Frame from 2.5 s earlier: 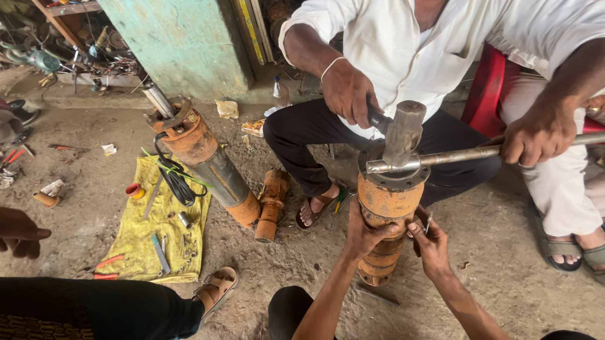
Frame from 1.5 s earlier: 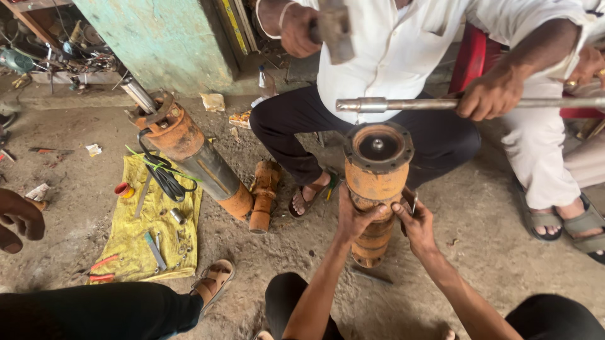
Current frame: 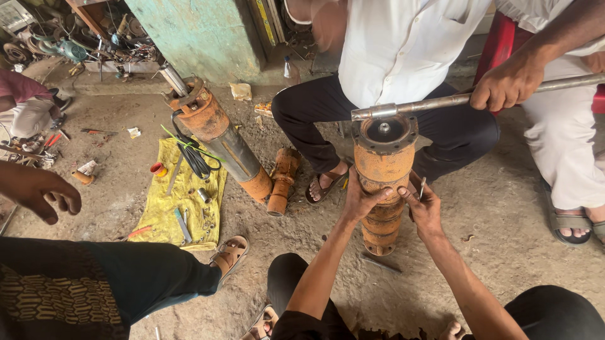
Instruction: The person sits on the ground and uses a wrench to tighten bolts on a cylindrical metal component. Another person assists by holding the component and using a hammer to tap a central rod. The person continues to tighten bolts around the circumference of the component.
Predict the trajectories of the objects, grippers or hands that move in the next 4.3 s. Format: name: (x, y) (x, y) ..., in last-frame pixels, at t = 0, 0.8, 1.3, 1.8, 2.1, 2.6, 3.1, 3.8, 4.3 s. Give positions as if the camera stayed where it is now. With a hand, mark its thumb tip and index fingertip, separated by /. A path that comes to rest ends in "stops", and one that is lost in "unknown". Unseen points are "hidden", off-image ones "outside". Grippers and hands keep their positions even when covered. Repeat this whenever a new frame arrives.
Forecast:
small steel wrench: (422, 188) (421, 189) (386, 237) (369, 214) (360, 208) (362, 210) (366, 211) (400, 251) (366, 213)
left hand: (393, 187)/(369, 155) (394, 189)/(370, 158) (351, 183)/(358, 190) (360, 185)/(372, 195) (359, 186)/(372, 199) (366, 192)/(375, 197) (371, 193)/(378, 197) (372, 196)/(380, 196) (366, 190)/(375, 194)
right hand: (396, 185)/(406, 165) (396, 182)/(406, 165) (388, 242)/(384, 232) (370, 213)/(370, 204) (354, 208)/(366, 195) (359, 206)/(370, 195) (360, 209)/(367, 192) (391, 232)/(384, 245) (364, 213)/(359, 207)

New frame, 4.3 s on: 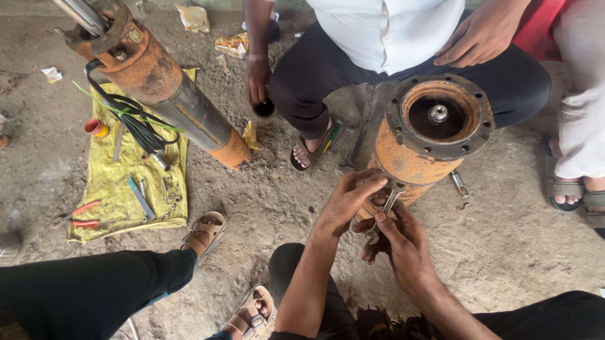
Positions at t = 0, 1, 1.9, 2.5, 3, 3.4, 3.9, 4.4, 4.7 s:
small steel wrench: (384, 212) (393, 231) (421, 200) (391, 222) (389, 205) (388, 202) (431, 193) (389, 223) (387, 219)
left hand: (383, 180)/(391, 181) (368, 182)/(373, 169) (387, 175)/(396, 177) (386, 183)/(394, 179) (391, 177)/(394, 175) (391, 176)/(395, 172) (396, 177)/(397, 170) (392, 174)/(395, 171) (382, 179)/(390, 177)
right hand: (383, 213)/(372, 200) (393, 232)/(377, 229) (413, 200)/(402, 206) (390, 224)/(376, 219) (389, 208)/(378, 197) (390, 207)/(378, 195) (429, 185)/(416, 184) (392, 229)/(380, 222) (388, 225)/(375, 217)

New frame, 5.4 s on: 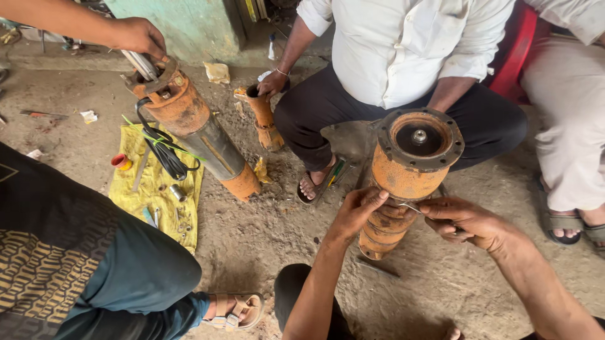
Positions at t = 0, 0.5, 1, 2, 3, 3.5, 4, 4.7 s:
small steel wrench: (421, 212) (388, 223) (420, 219) (429, 230) (380, 210) (385, 209) (428, 233) (374, 218)
left hand: (383, 194)/(390, 201) (383, 191)/(387, 204) (385, 194)/(391, 201) (387, 190)/(396, 198) (382, 190)/(387, 195) (377, 191)/(383, 198) (376, 190)/(392, 198) (371, 184)/(384, 196)
right hand: (422, 209)/(411, 206) (390, 222)/(379, 216) (415, 218)/(408, 220) (423, 228)/(417, 221) (379, 211)/(378, 202) (387, 207)/(374, 202) (431, 229)/(418, 229) (372, 222)/(363, 214)

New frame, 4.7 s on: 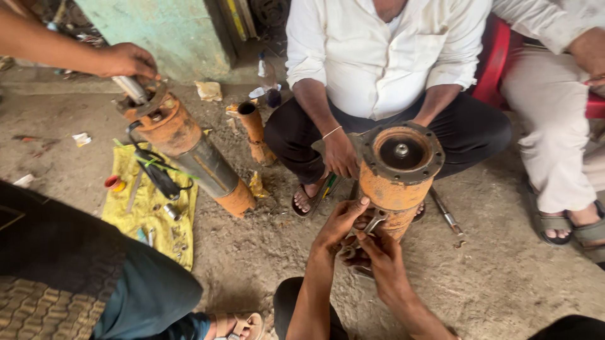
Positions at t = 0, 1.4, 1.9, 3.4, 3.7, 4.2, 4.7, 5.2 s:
small steel wrench: (367, 230) (364, 228) (365, 236) (364, 224) (370, 216) outside (416, 283) (368, 231)
left hand: (362, 198)/(375, 208) (180, 128)/(181, 130) (237, 144)/(245, 149) (365, 201)/(372, 217) (355, 188)/(372, 209) (373, 213)/(381, 209) (377, 211)/(380, 207) (369, 210)/(375, 211)
right hand: (364, 235)/(356, 228) (364, 227)/(357, 221) (361, 238)/(352, 233) (363, 223)/(355, 220) (367, 214)/(362, 210) outside (414, 289)/(409, 267) (362, 232)/(355, 227)

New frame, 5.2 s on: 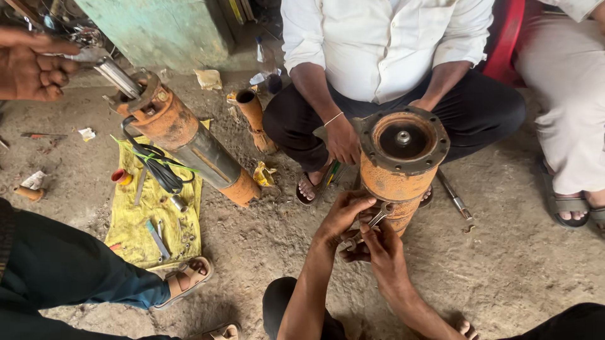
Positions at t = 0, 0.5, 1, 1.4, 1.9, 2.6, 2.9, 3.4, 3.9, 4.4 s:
small steel wrench: (372, 223) (371, 217) (365, 207) (384, 219) (394, 229) (370, 212) (366, 208) (397, 215) (384, 236) (372, 214)
left hand: (373, 199)/(379, 200) (371, 200)/(375, 193) (360, 189)/(370, 193) (361, 198)/(371, 196) (366, 205)/(383, 196) (357, 195)/(368, 197) (358, 190)/(369, 196) (364, 194)/(385, 196) (365, 197)/(382, 199) (360, 194)/(366, 193)
right hand: (365, 225)/(358, 219) (365, 222)/(365, 213) (362, 205)/(364, 196) (390, 217)/(378, 221) (399, 235)/(390, 235) (365, 212)/(369, 201) (364, 208)/(362, 197) (398, 213)/(388, 221) (386, 246)/(380, 233) (366, 213)/(359, 204)

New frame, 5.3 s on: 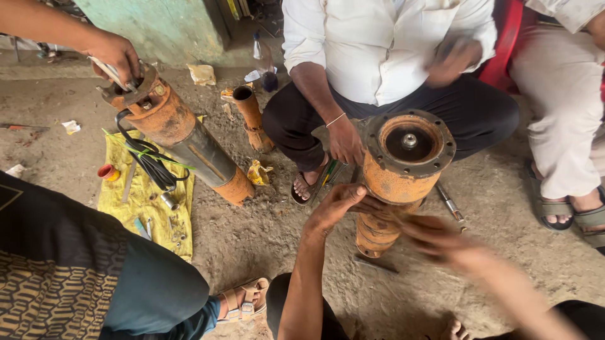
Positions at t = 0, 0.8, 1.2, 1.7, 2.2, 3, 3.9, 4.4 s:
small steel wrench: (403, 222) (370, 218) (398, 220) (413, 219) (391, 227) (411, 220) (372, 224) (376, 212)
left hand: (363, 190)/(371, 191) (379, 192)/(356, 152) (407, 211)/(372, 148) (418, 203)/(377, 143) (445, 189)/(377, 127) (411, 183)/(392, 134) (409, 184)/(395, 144) (407, 190)/(399, 143)
right hand: (414, 213)/(409, 219) (373, 217)/(365, 212) (395, 214)/(383, 221) (426, 216)/(410, 219) (394, 235)/(383, 226) (417, 221)/(409, 212) (364, 224)/(367, 216) (377, 208)/(377, 200)

